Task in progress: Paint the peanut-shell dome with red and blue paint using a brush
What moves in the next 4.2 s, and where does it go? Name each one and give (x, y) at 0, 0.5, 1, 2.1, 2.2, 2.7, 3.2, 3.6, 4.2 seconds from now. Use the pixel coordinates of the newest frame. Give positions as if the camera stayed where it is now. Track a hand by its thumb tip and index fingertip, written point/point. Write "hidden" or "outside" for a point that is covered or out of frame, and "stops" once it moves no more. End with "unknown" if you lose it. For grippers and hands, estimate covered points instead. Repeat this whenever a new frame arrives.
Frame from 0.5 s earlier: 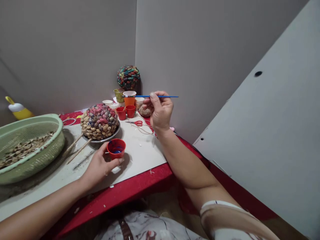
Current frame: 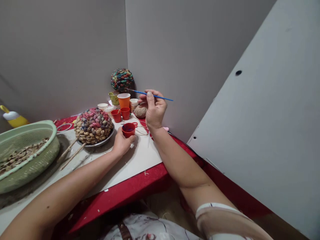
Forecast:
red cup of blue paint: (129, 131) (130, 120) (134, 117) stops
red cup of red paint: (117, 115) (117, 115) (117, 115) (117, 115) (117, 115) (116, 114) (115, 115) (117, 116) (127, 129)
left hand: (134, 136)/(130, 129) (134, 122)/(130, 119) (136, 117)/(132, 116) (127, 115)/(119, 112) (125, 114)/(117, 112) (120, 113)/(114, 113) (119, 111)/(114, 110) (120, 112)/(115, 111) (135, 133)/(128, 125)
right hand: (149, 90)/(145, 93) (154, 88)/(147, 89) (152, 89)/(145, 91) (149, 90)/(144, 92) (149, 90)/(143, 92) (150, 91)/(145, 93) (149, 92)/(143, 93) (150, 92)/(146, 92) (156, 86)/(145, 91)

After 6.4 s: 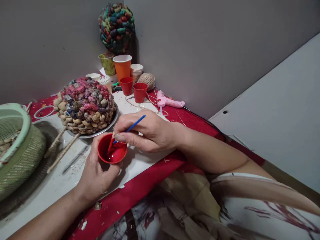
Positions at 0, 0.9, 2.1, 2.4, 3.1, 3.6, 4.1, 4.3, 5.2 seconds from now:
blue paintbrush: (129, 130) (127, 129) (119, 124) (118, 123) (118, 113) (122, 110) (112, 103) (102, 73) (31, 57)
red cup of red paint: (113, 149) (111, 145) (110, 151) (106, 151) (102, 147) (107, 146) (96, 146) (94, 146) (107, 147)
small wooden stirring stick: (110, 144) (111, 140) (108, 139) (102, 139) (95, 136) (99, 136) (80, 135) (79, 137) (96, 137)
left hand: (119, 156)/(116, 137) (123, 150)/(114, 135) (121, 159)/(111, 140) (116, 159)/(110, 139) (116, 153)/(104, 136) (119, 160)/(108, 138) (105, 153)/(91, 136) (102, 151)/(88, 136) (110, 154)/(100, 137)
right hand: (117, 137)/(117, 140) (116, 135)/(119, 138) (115, 107)/(123, 118) (108, 121)/(119, 125) (113, 103)/(119, 112) (117, 98)/(121, 104) (107, 83)/(119, 93) (87, 49)/(108, 73) outside/(46, 65)

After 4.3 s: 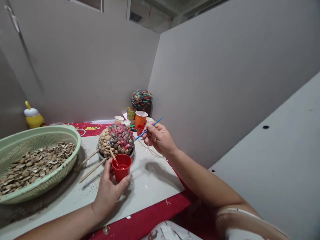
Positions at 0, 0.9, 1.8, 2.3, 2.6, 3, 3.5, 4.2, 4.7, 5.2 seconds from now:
blue paintbrush: (146, 131) (122, 119) (123, 120) (124, 119) (122, 119) (125, 118) (126, 119) (139, 122) (137, 154) (138, 153)
red cup of red paint: (122, 167) (127, 172) stops
small wooden stirring stick: (114, 157) (121, 161) (121, 161) (122, 161) (122, 161) (122, 161) (123, 161) (120, 162) (118, 168) (121, 165)
left hand: (129, 172)/(117, 159) (131, 177)/(122, 162) (130, 176)/(125, 162) (131, 177)/(125, 161) (131, 177)/(124, 161) (131, 177)/(125, 161) (131, 177)/(125, 161) (130, 178)/(122, 163) (131, 176)/(124, 163) (130, 178)/(125, 162)
right hand: (147, 124)/(146, 129) (118, 114)/(122, 120) (119, 120)/(121, 126) (119, 118)/(122, 124) (117, 119)/(120, 125) (120, 118)/(122, 125) (121, 119)/(124, 125) (136, 121)/(137, 122) (136, 158)/(135, 158) (137, 155)/(137, 158)

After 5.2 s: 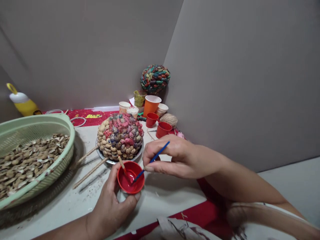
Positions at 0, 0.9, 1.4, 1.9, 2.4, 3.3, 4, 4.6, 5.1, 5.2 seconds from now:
blue paintbrush: (149, 165) (152, 146) (147, 119) (132, 117) (135, 117) (138, 114) (143, 129) (150, 150) (148, 155) (143, 152)
small wooden stirring stick: (123, 168) (122, 168) (117, 166) (121, 167) stops
left hand: (136, 187)/(129, 164) (138, 189)/(127, 166) (134, 185)/(120, 163) (136, 188)/(127, 165) (136, 187)/(125, 164) (138, 188)/(127, 164) (138, 187)/(126, 164) (137, 186)/(125, 164) (138, 188)/(128, 165) (137, 188)/(128, 165)
right hand: (147, 171)/(146, 172) (149, 139)/(154, 141) (146, 111)/(151, 114) (125, 116)/(131, 119) (127, 118)/(130, 123) (130, 116)/(132, 118) (135, 133)/(131, 132) (138, 150)/(131, 152) (137, 154)/(129, 157) (134, 152)/(127, 154)

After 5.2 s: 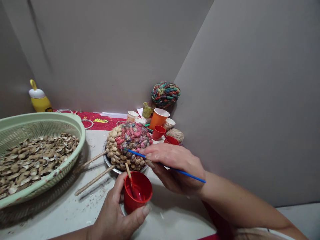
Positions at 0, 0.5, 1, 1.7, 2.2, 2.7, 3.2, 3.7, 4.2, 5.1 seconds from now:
blue paintbrush: (162, 165) (163, 168) (168, 147) (137, 119) (147, 114) (153, 178) (161, 159) (170, 141) (164, 169) (169, 179)
red cup of red paint: (138, 191) (137, 191) (138, 191) (138, 191) (135, 189) (136, 189) (131, 184) stops
small wooden stirring stick: (130, 176) (130, 176) (131, 177) (130, 177) (127, 176) (127, 176) (123, 174) stops
left hand: (145, 205)/(135, 176) (145, 204)/(134, 176) (146, 205)/(133, 176) (146, 206)/(133, 176) (144, 202)/(130, 174) (145, 201)/(134, 175) (142, 193)/(127, 170) stops
right hand: (151, 163)/(147, 164) (152, 165)/(147, 168) (154, 148)/(153, 150) (126, 122)/(137, 122) (135, 117)/(144, 118) (148, 190)/(147, 188) (154, 160)/(155, 157) (157, 143)/(158, 143) (153, 167)/(148, 168) (161, 177)/(144, 174)

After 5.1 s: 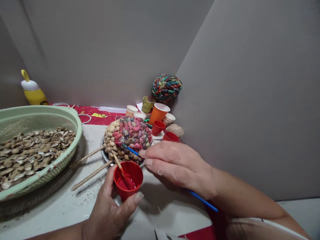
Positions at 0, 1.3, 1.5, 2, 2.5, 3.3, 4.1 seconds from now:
blue paintbrush: (167, 176) (143, 167) (148, 168) (146, 164) (207, 149) (176, 132) (146, 107)
red cup of red paint: (128, 180) (130, 182) (130, 182) (131, 183) (131, 182) (131, 183) (133, 184)
left hand: (139, 188)/(124, 164) (139, 190)/(127, 167) (141, 191)/(129, 167) (140, 192)/(130, 170) (141, 193)/(128, 168) (140, 194)/(129, 170) (140, 198)/(131, 169)
right hand: (159, 174)/(142, 170) (142, 168)/(128, 159) (143, 168)/(131, 159) (142, 165)/(129, 158) (181, 152)/(191, 149) (154, 133)/(155, 136) (141, 102)/(146, 106)

